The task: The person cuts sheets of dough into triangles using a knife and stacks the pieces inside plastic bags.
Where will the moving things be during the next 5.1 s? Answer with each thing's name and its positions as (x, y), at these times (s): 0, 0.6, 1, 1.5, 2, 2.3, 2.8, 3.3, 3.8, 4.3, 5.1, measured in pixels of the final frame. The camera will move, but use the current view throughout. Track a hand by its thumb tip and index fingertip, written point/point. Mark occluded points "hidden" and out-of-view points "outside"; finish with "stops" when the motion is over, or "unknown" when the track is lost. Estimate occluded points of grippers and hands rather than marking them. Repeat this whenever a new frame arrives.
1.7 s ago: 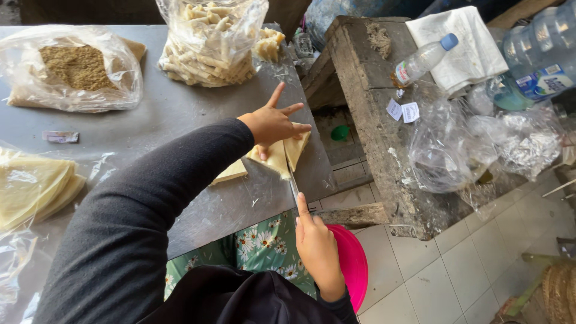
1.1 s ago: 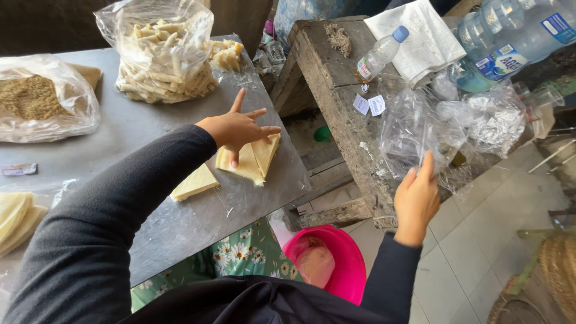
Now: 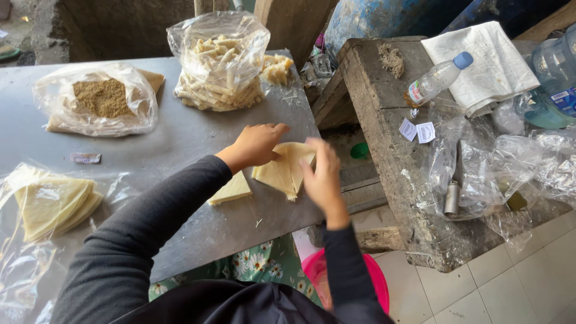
knife with metal handle: (455, 180) (455, 180) (455, 180) (455, 180) (460, 168) (459, 176) (463, 156) (301, 180) (296, 177) (310, 218) (453, 179)
right hand: (300, 164)/(306, 145) (300, 163)/(296, 144) (293, 157)/(296, 152) (292, 158)/(291, 148) (435, 172)/(459, 170) (452, 185)/(468, 186) (437, 202)/(457, 186) (305, 213)/(311, 188) (299, 207)/(302, 182) (322, 260)/(323, 232) (406, 156)/(413, 146)

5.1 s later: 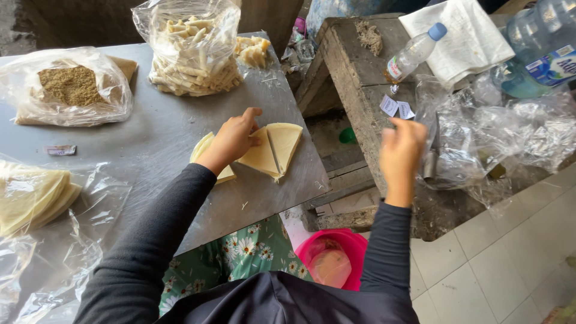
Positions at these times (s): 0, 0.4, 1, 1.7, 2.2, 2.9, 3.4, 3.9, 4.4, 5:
stack of dough triangles: (284, 145) (279, 147) (285, 149) (342, 183) (263, 208) (150, 204) (153, 217) (187, 216) (182, 224) (244, 202)
left hand: (259, 140)/(259, 112) (257, 139)/(257, 112) (262, 140)/(263, 112) (258, 139)/(258, 111) (221, 194)/(201, 147) (124, 205)/(91, 183) (138, 205)/(119, 187) (162, 212)/(187, 195) (172, 231)/(160, 213) (139, 297)/(119, 268)
right hand: (387, 133)/(393, 123) (281, 147)/(279, 123) (285, 145)/(279, 129) (341, 190)/(343, 175) (262, 217)/(258, 203) (159, 200)/(156, 192) (153, 215)/(152, 206) (187, 222)/(184, 206) (187, 248)/(183, 228) (247, 200)/(231, 198)

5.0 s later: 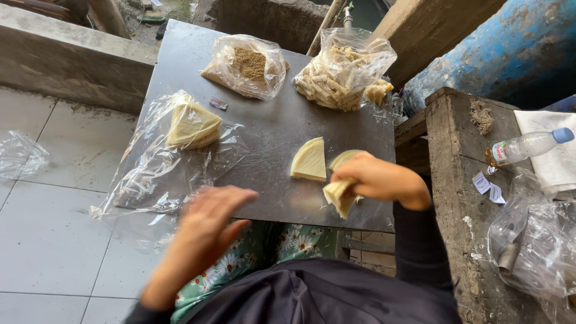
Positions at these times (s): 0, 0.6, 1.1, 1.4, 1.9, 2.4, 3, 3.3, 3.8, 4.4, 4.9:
stack of dough triangles: (341, 194) (310, 172) (312, 172) (308, 172) (342, 194) (275, 245) (246, 194) (263, 174) (264, 182) (265, 139) (260, 141)
stack of dough triangles: (310, 161) (310, 161) (310, 161) (298, 168) (342, 194) (275, 240) hidden hidden hidden hidden hidden
clear plastic bag of dough wedges: (180, 146) (184, 152) (178, 163) (178, 163) (180, 164) (194, 161) (202, 164) (196, 162) (218, 174) (241, 165) (257, 163)
left hand: (244, 228)/(247, 197) (150, 219)/(143, 185) (199, 228)/(227, 202) (214, 235)/(235, 212) (222, 232)/(245, 208) (295, 193)/(300, 175) (294, 196)/(299, 185) (288, 206)/(303, 186) (309, 242)/(321, 222) (313, 244)/(328, 224) (238, 111)/(232, 101)
right hand: (346, 193)/(334, 186) (317, 178)/(302, 154) (315, 179)/(301, 156) (314, 176)/(306, 161) (339, 207)/(343, 184) (288, 235)/(276, 211) (278, 195)/(277, 190) (281, 198)/(285, 176) (276, 184)/(268, 177) (274, 138)/(263, 133) (272, 136)/(258, 133)

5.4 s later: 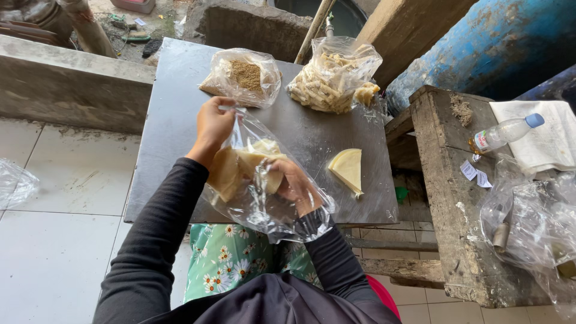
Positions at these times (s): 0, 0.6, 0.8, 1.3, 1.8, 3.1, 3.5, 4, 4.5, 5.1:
stack of dough triangles: (264, 163) (248, 147) (241, 147) (236, 145) (196, 135) (215, 153) stops
stack of dough triangles: (347, 167) (347, 167) (347, 167) (347, 167) (347, 167) (347, 174) (350, 179) (360, 158) (276, 188) (252, 182)
clear plastic bag of dough wedges: (256, 176) (251, 174) (243, 176) (238, 174) (204, 160) (190, 173) stops
left hand: (235, 109)/(234, 102) (227, 112)/(228, 106) (221, 110)/(224, 104) (199, 108)/(197, 99) (294, 201)/(288, 144) (272, 238)/(285, 205) (223, 239)/(239, 217) (292, 234)/(283, 205) (260, 187)/(267, 179) (244, 185)/(243, 168)
right hand: (272, 164)/(264, 158) (261, 154)/(253, 145) (260, 156)/(248, 148) (233, 141)/(228, 138) (225, 159)/(225, 148) (362, 173)/(341, 156) (358, 176)/(345, 166) (362, 167)/(356, 155) (281, 193)/(276, 180) (378, 159)/(370, 153)

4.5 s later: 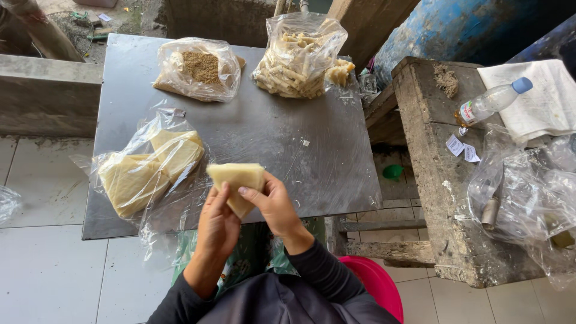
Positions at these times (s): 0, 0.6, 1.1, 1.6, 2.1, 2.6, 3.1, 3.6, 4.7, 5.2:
stack of dough triangles: (238, 184) (209, 180) (216, 185) (245, 182) (282, 145) (247, 106) (255, 118) (257, 122) (266, 120) (253, 112)
single thin dough triangle: hidden hidden hidden hidden (285, 119) (284, 86) (277, 75) (280, 79) stops
left hand: (222, 184)/(231, 174) (200, 183)/(200, 165) (212, 185)/(200, 160) (245, 180)/(242, 163) (285, 157)/(281, 129) (244, 111)/(241, 90) (252, 123)/(254, 103) (253, 125)/(255, 108) (271, 133)/(267, 116) (251, 111)/(248, 102)
right hand: (244, 189)/(239, 175) (349, 144)/(341, 138) (356, 138)/(362, 133) (257, 208)/(250, 191) (301, 134)/(299, 135) (293, 117)/(285, 112) (285, 127)/(276, 116) (285, 126)/(276, 114) (272, 139)/(273, 130) (300, 114)/(294, 105)

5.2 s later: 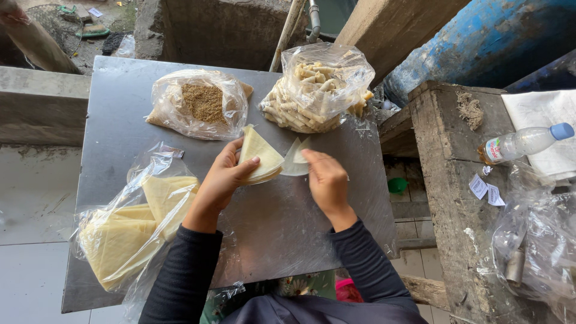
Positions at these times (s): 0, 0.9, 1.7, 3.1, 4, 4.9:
stack of dough triangles: (258, 158) hidden (264, 164) (279, 171) (262, 157) (262, 159)
right hand: (311, 160)/(305, 150) (295, 174)/(288, 165) (294, 176)/(299, 164) (304, 160)/(299, 159) (297, 177)/(294, 164) (293, 179)/(288, 169)

